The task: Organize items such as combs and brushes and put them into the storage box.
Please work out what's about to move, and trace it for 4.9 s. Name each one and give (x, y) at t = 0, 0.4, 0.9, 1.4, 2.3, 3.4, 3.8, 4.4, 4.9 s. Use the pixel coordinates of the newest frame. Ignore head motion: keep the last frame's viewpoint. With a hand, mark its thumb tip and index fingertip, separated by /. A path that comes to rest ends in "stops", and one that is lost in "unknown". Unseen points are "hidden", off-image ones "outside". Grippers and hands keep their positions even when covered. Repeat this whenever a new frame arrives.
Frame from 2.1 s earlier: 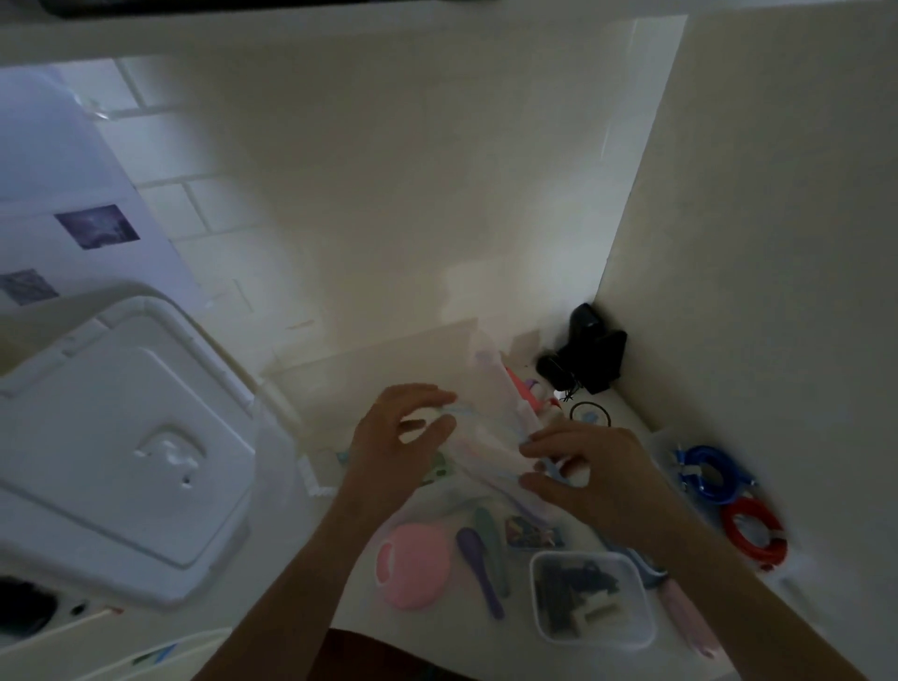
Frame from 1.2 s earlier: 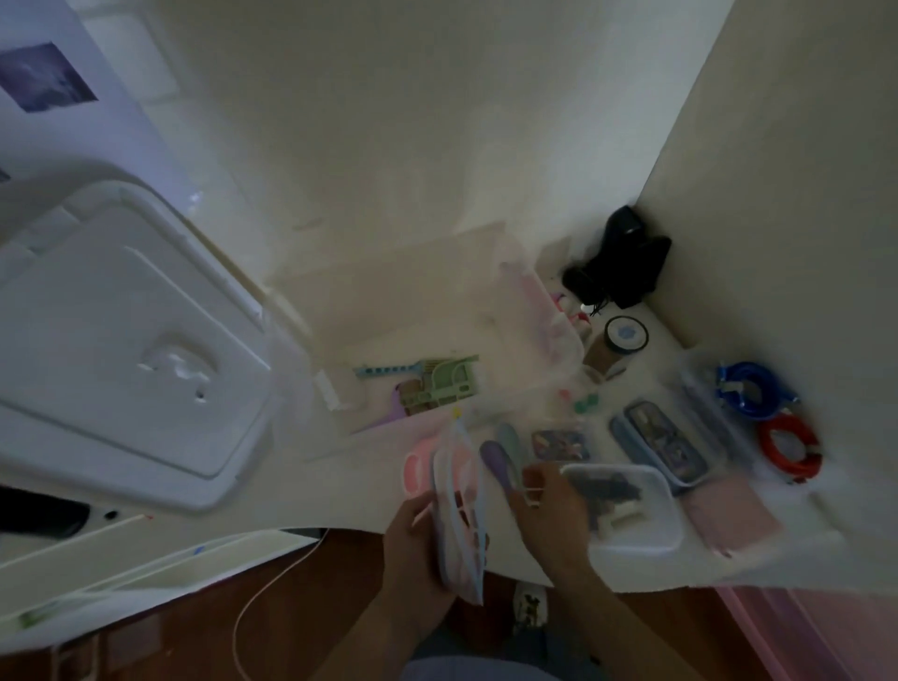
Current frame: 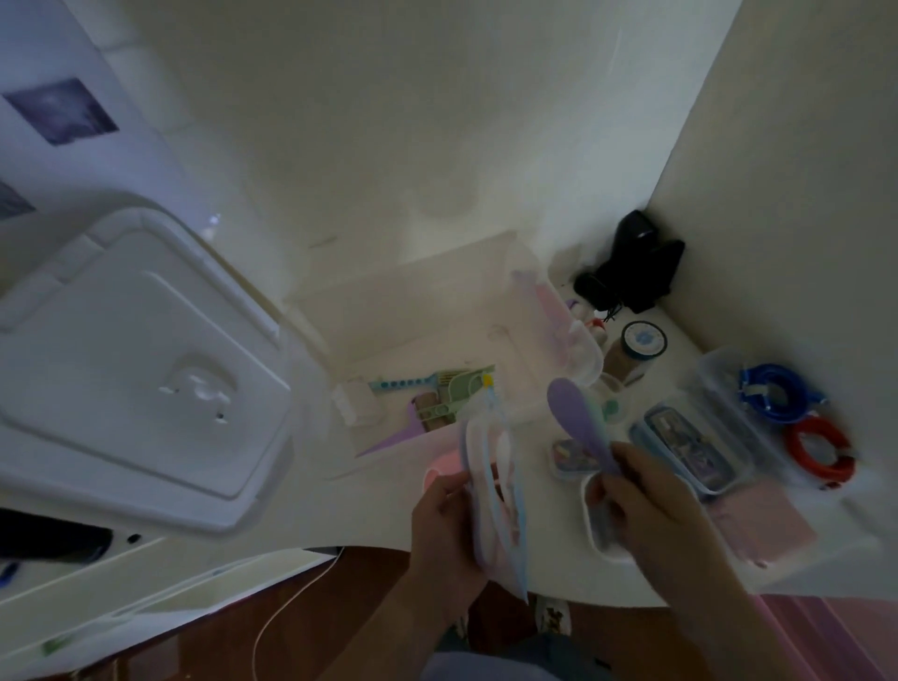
clear zip pouch with blue zipper: (494, 494) (532, 463) (541, 426) (532, 428) (552, 453) (517, 448) (538, 476) (493, 484) (487, 495)
purple and mint combs: (585, 430) (589, 447) (618, 420) (646, 415) (583, 411) (519, 456) (536, 491) (487, 496) (488, 497)
left hand: (482, 480)/(521, 471) (500, 450)/(525, 437) (521, 423)/(521, 410) (512, 421)/(472, 415) (554, 435)/(557, 415) (513, 449)/(505, 424) (471, 481)/(476, 468) (469, 473)/(463, 467) (467, 468)/(467, 470)
right hand: (605, 473)/(589, 475) (619, 469)/(596, 433) (672, 429)/(640, 425) (706, 416)/(645, 394) (586, 460)/(578, 416) (595, 461)/(589, 414) (601, 458)/(591, 449) (497, 462)/(489, 435) (480, 457)/(481, 455)

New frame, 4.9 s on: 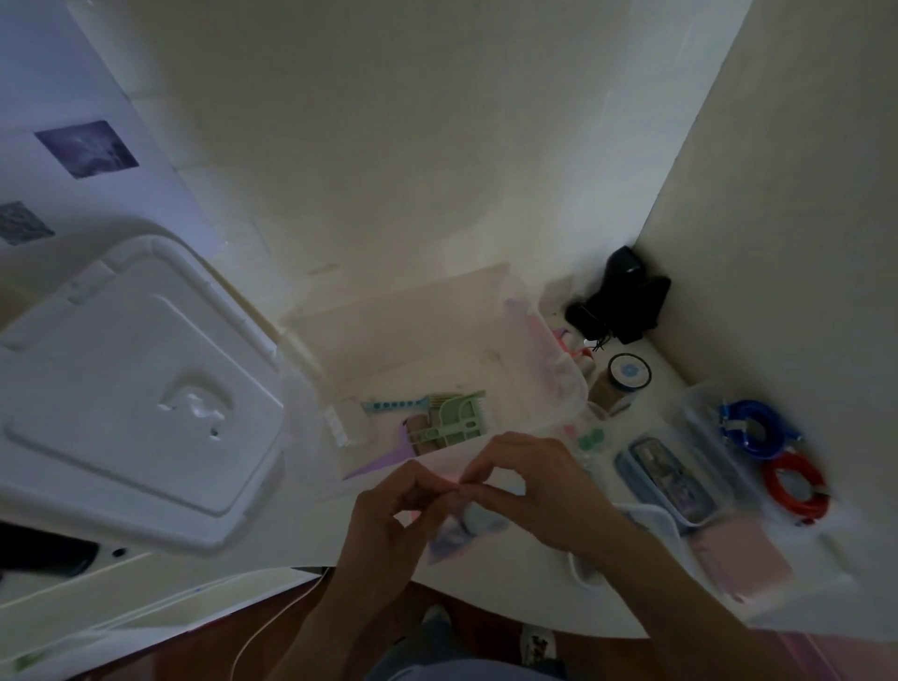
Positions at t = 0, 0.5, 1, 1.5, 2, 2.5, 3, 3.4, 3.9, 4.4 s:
clear zip pouch with blue zipper: (469, 522) (491, 507) (534, 533) (512, 520) stops
purple and mint combs: (470, 525) (485, 511) (521, 536) (500, 521) stops
green mini dustpan with brush: (452, 420) (452, 420) (452, 420) (452, 420) (458, 426) (473, 375) (488, 369) (487, 403) stops
small pink clip: hidden hidden hidden hidden hidden (451, 416) (451, 416) (458, 420) (485, 377) (677, 536)
left hand: (450, 496)/(451, 498) (434, 486)/(432, 489) (466, 536)/(471, 513) (418, 473)/(420, 470) (416, 427)/(402, 417) (389, 391)/(397, 389) (442, 416)/(430, 412) (454, 421)/(452, 410) (492, 389)/(486, 369) (676, 552)/(673, 532)
right hand: (462, 487)/(464, 484) (527, 518)/(523, 477) (546, 526)/(550, 541) (512, 479)/(516, 455) (462, 420)/(448, 379) (472, 373)/(484, 360) (488, 361)/(498, 346) (486, 395)/(505, 380) (485, 374)/(495, 369) (689, 536)/(682, 537)

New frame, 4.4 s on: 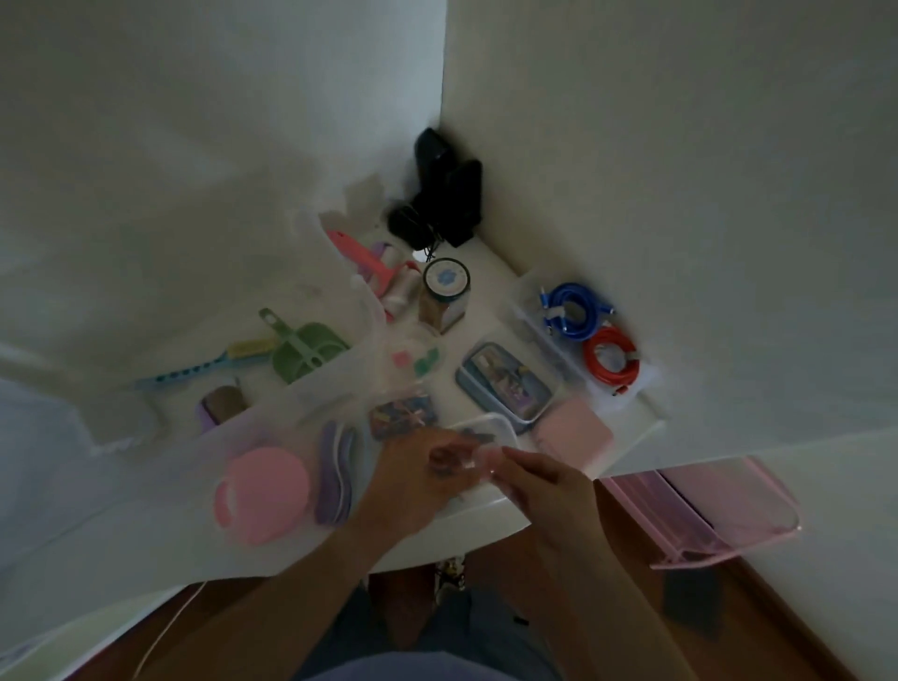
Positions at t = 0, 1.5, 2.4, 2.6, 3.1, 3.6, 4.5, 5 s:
small pink clip: (485, 458) (424, 346) (386, 410) (375, 416) hidden hidden hidden hidden
small round clear container: (415, 358) (425, 346) (388, 402) (380, 408) (345, 423) (231, 401) (238, 403) (383, 406)
round clear lid: hidden hidden (453, 321) (415, 338) (322, 393) (165, 359) (237, 360) (389, 380)
left hand: (489, 473)/(485, 452) (455, 359)/(387, 323) (420, 420)/(346, 373) (410, 425)/(336, 378) (382, 453)/(304, 362) (212, 362)/(246, 320) (177, 325)/(303, 336) (342, 363)/(422, 391)
right hand: (490, 458)/(493, 455) (453, 334)/(462, 323) (448, 347)/(452, 344) (444, 345)/(444, 331) (332, 465)/(335, 405) (205, 439)/(104, 287) (213, 468)/(153, 303) (344, 475)/(343, 352)

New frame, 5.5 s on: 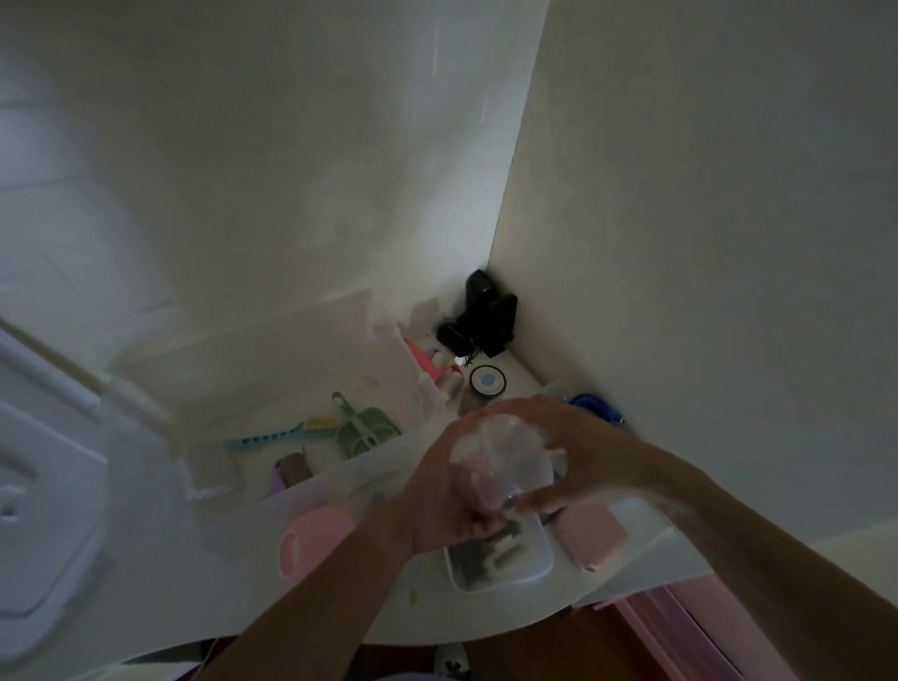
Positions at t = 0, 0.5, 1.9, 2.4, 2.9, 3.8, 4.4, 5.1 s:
green mini dustpan with brush: (363, 430) (363, 430) (363, 430) (363, 430) (363, 430) (363, 430) (363, 430) (371, 454)
small round clear container: (495, 468) (499, 462) (506, 443) (523, 326) (509, 377) hidden hidden (508, 374)
round clear lid: (511, 452) (512, 446) (508, 437) (523, 321) (508, 370) hidden hidden hidden
blue long-handled brush: (285, 434) (285, 434) (285, 434) (285, 434) (285, 434) (280, 432) (303, 409) (322, 434)
white square block: (209, 472) (209, 472) (209, 472) (209, 472) (209, 472) (215, 465) (243, 441) (240, 448)
left hand: (491, 423)/(532, 471) (492, 421)/(520, 459) (477, 421)/(482, 445) (468, 392)/(485, 408) (481, 376)/(489, 374) (222, 484)/(204, 434) (242, 452)/(215, 425) (285, 448)/(288, 431)
right hand: (518, 513)/(485, 409) (519, 499)/(489, 405) (527, 434)/(527, 426) (527, 314)/(533, 336) (518, 370)/(520, 369) (290, 442)/(291, 422) (309, 408)/(311, 402) (341, 426)/(330, 416)

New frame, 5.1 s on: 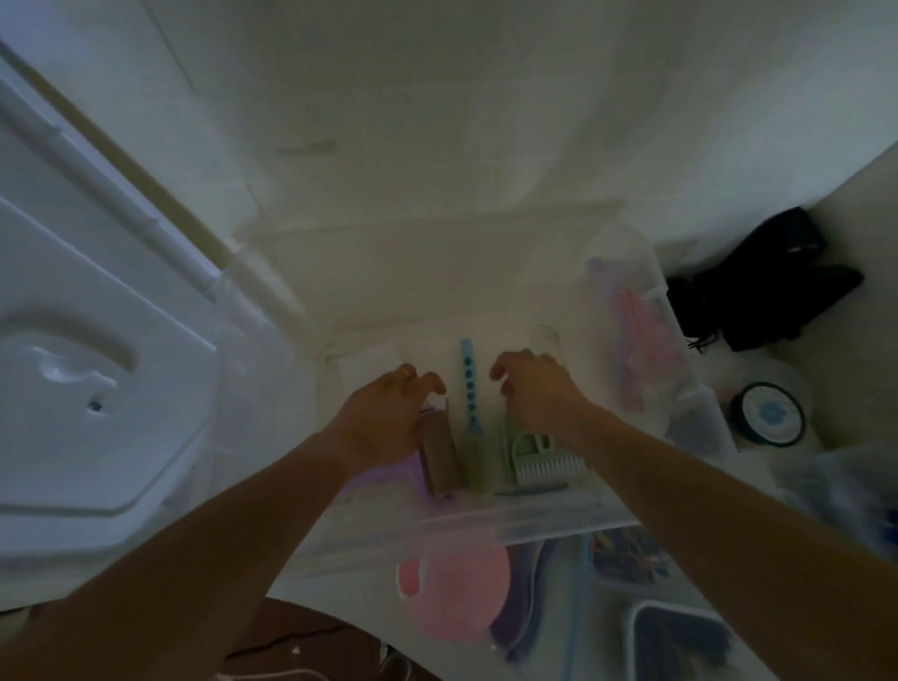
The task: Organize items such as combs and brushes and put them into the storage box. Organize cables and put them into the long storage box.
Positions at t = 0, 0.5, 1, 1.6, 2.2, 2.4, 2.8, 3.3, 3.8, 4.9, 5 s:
green mini dustpan with brush: (540, 452) (556, 396) (554, 373) (521, 423) (525, 411) stops
gray-blue hair clip: (533, 490) (533, 490) (546, 488) (647, 553) (841, 678) outside (849, 625) (810, 581) (775, 543) hidden hidden
small clear box of hair clips: (787, 575) (787, 575) (787, 575) (787, 575) (787, 575) (787, 575) (787, 575) (796, 581) (762, 547) outside outside
blue-gray rectangular lid: (750, 575) (750, 575) (750, 575) (750, 575) (750, 575) (750, 575) (750, 575) (750, 575) (776, 587) outside outside
left hand: (435, 412)/(442, 386) (437, 431)/(460, 414) (535, 481)/(535, 477) (557, 535)/(561, 509) outside outside (829, 601)/(809, 607) (759, 538)/(719, 512) (715, 539)/(719, 542) outside outside
right hand: (514, 403)/(497, 378) (587, 369)/(580, 365) (592, 350)/(593, 343) (563, 415)/(566, 391) outside outside outside outside outside/(879, 612) outside outside

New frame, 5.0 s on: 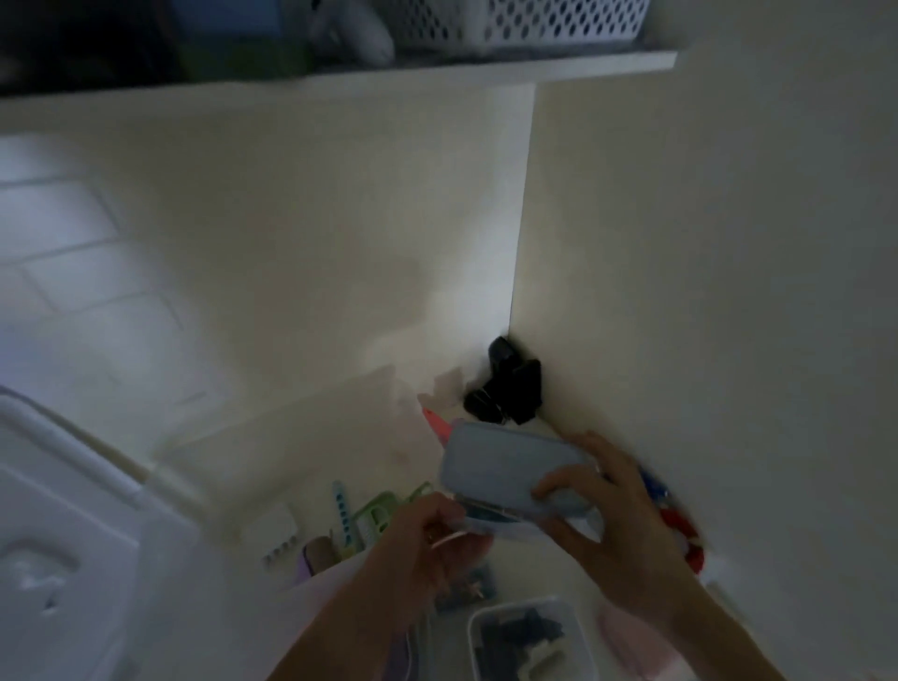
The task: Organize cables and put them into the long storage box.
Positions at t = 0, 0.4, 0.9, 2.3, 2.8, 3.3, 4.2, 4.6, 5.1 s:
small clear box of hair clips: (502, 514) (478, 508) (474, 516) (519, 550) (565, 556) (549, 548) stops
blue-gray rectangular lid: (516, 470) (484, 472) (478, 490) (518, 528) (563, 542) (548, 539) stops
left hand: (467, 519)/(470, 513) (449, 528)/(444, 467) (440, 480)/(429, 485) (522, 511)/(477, 513) (524, 543)/(516, 552) (522, 536)/(514, 539) outside/(515, 645) (567, 565)/(561, 526) (596, 490)/(589, 484)
right hand: (538, 520)/(541, 497) (509, 529)/(507, 509) (530, 449)/(517, 459) (549, 507)/(554, 498) (593, 529)/(601, 528) (575, 545)/(588, 540) (635, 641)/(656, 618) (648, 562)/(678, 535) (619, 524)/(628, 509)

